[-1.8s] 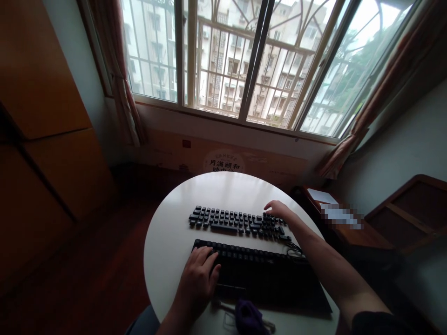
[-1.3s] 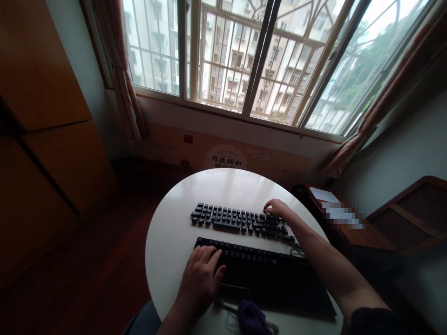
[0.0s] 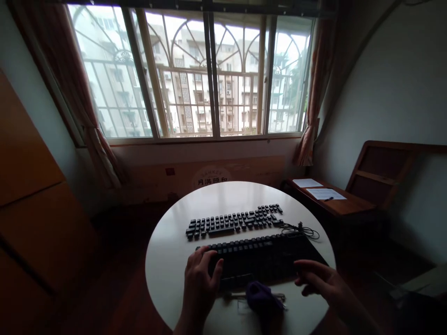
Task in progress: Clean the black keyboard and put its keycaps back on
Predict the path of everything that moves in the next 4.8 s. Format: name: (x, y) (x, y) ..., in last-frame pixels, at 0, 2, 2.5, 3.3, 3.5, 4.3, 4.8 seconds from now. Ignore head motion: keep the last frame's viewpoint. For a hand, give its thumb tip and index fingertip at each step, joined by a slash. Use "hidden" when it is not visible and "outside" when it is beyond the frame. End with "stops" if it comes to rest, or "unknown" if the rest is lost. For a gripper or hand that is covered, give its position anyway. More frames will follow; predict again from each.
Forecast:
small black keycap: (298, 277) (277, 235) (279, 236) (278, 234) (278, 231) hidden hidden
left hand: (219, 258)/(216, 252) (237, 245)/(243, 246) (254, 237)/(255, 240) (250, 237)/(254, 239) (249, 239)/(255, 239) (246, 248)/(257, 237) (255, 254)/(259, 235)
right hand: (301, 267)/(293, 263) (280, 237)/(275, 232) (280, 240)/(277, 235) (278, 238)/(278, 243) (280, 240)/(275, 238) (262, 201)/(260, 201) (260, 206)/(259, 205)

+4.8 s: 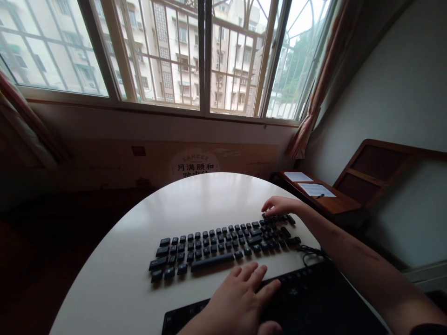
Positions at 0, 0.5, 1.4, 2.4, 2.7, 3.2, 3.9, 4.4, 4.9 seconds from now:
small black keycap: (264, 215) (261, 209) (327, 281) (312, 275) hidden hidden hidden hidden hidden
left hand: outside/(281, 282) outside/(280, 284) (279, 332)/(277, 279) (276, 330)/(276, 280) (276, 330)/(276, 280) (274, 334)/(276, 281) (276, 333)/(276, 281) outside/(276, 281) outside/(276, 281)
right hand: (266, 216)/(262, 213) (262, 211)/(260, 211) (333, 291)/(322, 282) (315, 283)/(310, 287) (324, 294)/(307, 267) (304, 315)/(294, 268) (298, 245)/(286, 226) (273, 212)/(269, 211) (272, 215)/(268, 214)

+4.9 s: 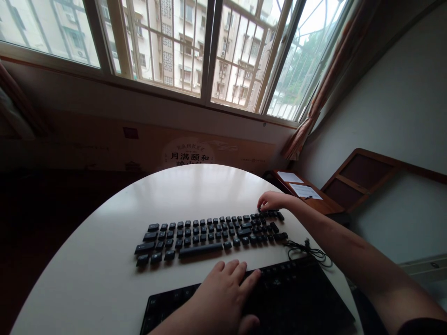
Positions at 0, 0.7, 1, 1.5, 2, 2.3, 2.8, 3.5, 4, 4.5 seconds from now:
small black keycap: (261, 211) (292, 226) (309, 266) (301, 269) (300, 271) (299, 271) (300, 270) hidden hidden hidden
left hand: (261, 323)/(261, 272) (257, 319)/(261, 271) (256, 315)/(261, 270) (257, 315)/(261, 270) (256, 315)/(261, 271) (255, 314)/(262, 271) (258, 314)/(263, 271) (256, 315)/(263, 271) (255, 316)/(261, 270) (255, 318)/(260, 270)
right hand: (262, 211)/(258, 210) (294, 229)/(287, 227) (314, 271)/(303, 268) (307, 276)/(295, 270) (306, 274)/(295, 274) (305, 275)/(295, 275) (304, 278)/(294, 276) (303, 305)/(290, 279) (291, 231)/(283, 226) (267, 208)/(264, 206)

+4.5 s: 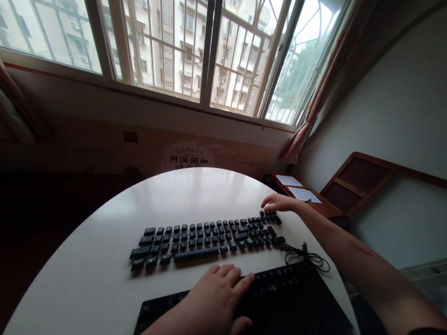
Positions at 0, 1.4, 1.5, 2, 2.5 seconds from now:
small black keycap: (263, 213) (308, 273) (307, 274) (304, 273) hidden
left hand: (250, 325)/(256, 275) (251, 317)/(258, 274) stops
right hand: (265, 212)/(262, 209) (313, 281)/(303, 275) (311, 281)/(301, 275) (307, 278)/(299, 278) (311, 301)/(298, 273)

